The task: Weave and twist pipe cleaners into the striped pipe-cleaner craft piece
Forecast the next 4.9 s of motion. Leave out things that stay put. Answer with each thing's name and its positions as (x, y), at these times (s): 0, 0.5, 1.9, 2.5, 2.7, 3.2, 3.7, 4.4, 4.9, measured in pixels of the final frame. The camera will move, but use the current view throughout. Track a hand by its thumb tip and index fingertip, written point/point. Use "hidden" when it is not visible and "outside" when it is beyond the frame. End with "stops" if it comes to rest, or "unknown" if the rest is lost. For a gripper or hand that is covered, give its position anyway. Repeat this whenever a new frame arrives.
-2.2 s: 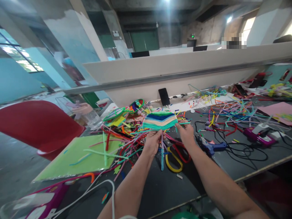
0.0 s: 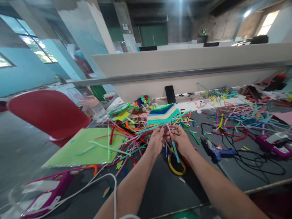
striped pipe-cleaner craft piece: (164, 114) (168, 111) (181, 107) (179, 103) (183, 105) (187, 106) (178, 104) (177, 105) (166, 110)
left hand: (165, 128)/(167, 127) (165, 129)/(166, 126) (180, 136)/(181, 133) (177, 134)/(177, 137) (178, 136)/(179, 138) (181, 138)/(181, 140) (176, 135)/(177, 136) (174, 134)/(174, 134) (163, 128)/(164, 127)
right hand: (170, 134)/(172, 128) (172, 132)/(176, 125) (176, 129)/(181, 121) (187, 123)/(177, 119) (188, 123)/(177, 120) (195, 124)/(178, 120) (184, 126)/(176, 122) (178, 128)/(175, 122) (170, 137)/(170, 124)

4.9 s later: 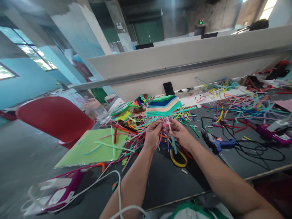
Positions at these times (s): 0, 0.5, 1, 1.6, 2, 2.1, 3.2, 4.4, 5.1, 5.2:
striped pipe-cleaner craft piece: (164, 106) (163, 106) (163, 107) (166, 105) (158, 111) (157, 110) (169, 114) (164, 118) (169, 113) (172, 111)
left hand: (163, 124)/(163, 122) (161, 123)/(162, 124) (160, 124)/(162, 125) (160, 123)/(169, 120) (167, 127)/(171, 124) (166, 127)/(170, 124) (171, 131)/(174, 130) (166, 127)/(165, 126) (163, 126)/(166, 125) (161, 126)/(164, 125)
right hand: (170, 132)/(169, 120) (168, 133)/(166, 125) (167, 134)/(165, 126) (168, 132)/(171, 126) (167, 136)/(168, 132) (169, 133)/(171, 131) (184, 117)/(185, 117) (180, 120)/(180, 124) (186, 116)/(185, 119) (189, 114)/(188, 117)

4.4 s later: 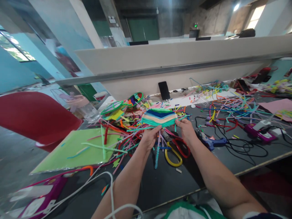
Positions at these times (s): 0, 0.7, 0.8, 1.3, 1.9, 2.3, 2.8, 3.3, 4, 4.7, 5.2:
striped pipe-cleaner craft piece: (159, 117) (165, 113) (167, 111) (171, 115) (160, 125) (172, 112) (185, 100) (176, 103) (175, 104) (184, 101) (183, 101)
left hand: (161, 126)/(160, 126) (158, 125)/(161, 124) (155, 126)/(159, 125) (172, 114)/(174, 108) (167, 121)/(168, 112) (167, 106)/(167, 106) (186, 113)/(187, 115) (177, 112)/(180, 115) (179, 112)/(181, 116) (182, 113)/(182, 111) (180, 112)/(181, 113)
right hand: (175, 120)/(175, 123) (181, 116)/(180, 118) (184, 114)/(183, 117) (181, 116)/(180, 119) (171, 122)/(172, 124) (185, 113)/(187, 117) (200, 110)/(199, 111) (192, 112)/(190, 113) (190, 112)/(190, 117) (200, 109)/(198, 113) (199, 110)/(197, 114)

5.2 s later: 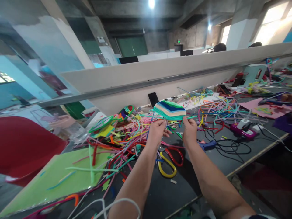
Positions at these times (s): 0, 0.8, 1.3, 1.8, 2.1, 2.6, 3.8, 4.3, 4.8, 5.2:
striped pipe-cleaner craft piece: (170, 110) (165, 113) (163, 113) (165, 113) (164, 114) (167, 114) (169, 114) (169, 114) (162, 114) (164, 115)
left hand: (168, 121)/(169, 122) (169, 120)/(165, 125) (168, 119)/(164, 125) (169, 121)/(166, 125) (169, 121)/(166, 125) (175, 124)/(173, 126) (176, 123)/(174, 126) (178, 123)/(174, 126) (172, 121)/(170, 125) (174, 122)/(171, 125)
right hand: (185, 117)/(184, 121) (182, 118)/(180, 118) (181, 118)/(180, 119) (183, 117)/(182, 121) (183, 117)/(181, 122) (186, 116)/(183, 122) (177, 125)/(178, 122) (177, 123)/(178, 122) (184, 119)/(184, 113) (181, 119)/(183, 113)

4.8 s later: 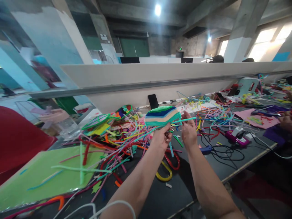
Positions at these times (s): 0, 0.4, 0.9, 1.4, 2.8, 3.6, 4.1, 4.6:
striped pipe-cleaner craft piece: (162, 116) (165, 117) (165, 118) (170, 117) (154, 147) (154, 152) stops
left hand: (172, 123)/(169, 127) (174, 124)/(170, 127) (175, 125)/(172, 128) (178, 131)/(174, 127) (164, 139)/(164, 127) (164, 137)/(162, 136) stops
right hand: (184, 123)/(184, 116) (181, 122)/(183, 116) (183, 120)/(182, 122) (186, 119)/(186, 123) (164, 132)/(168, 136) (164, 135)/(169, 138) (165, 134)/(169, 134) (165, 134)/(170, 134)

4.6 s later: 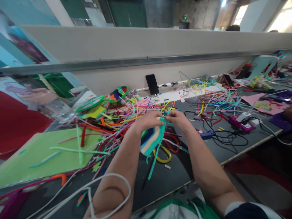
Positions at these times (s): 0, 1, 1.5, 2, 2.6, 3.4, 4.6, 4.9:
left hand: (163, 123)/(164, 120) (166, 122)/(164, 121) (165, 121)/(164, 122) (166, 121)/(165, 121) (166, 121)/(167, 120) (165, 120)/(166, 119) (156, 112)/(155, 115) (160, 113)/(161, 115)
right hand: (165, 118)/(170, 119) (164, 118)/(169, 119) (167, 113)/(170, 119) (169, 114)/(174, 119) (169, 113)/(171, 118) unknown

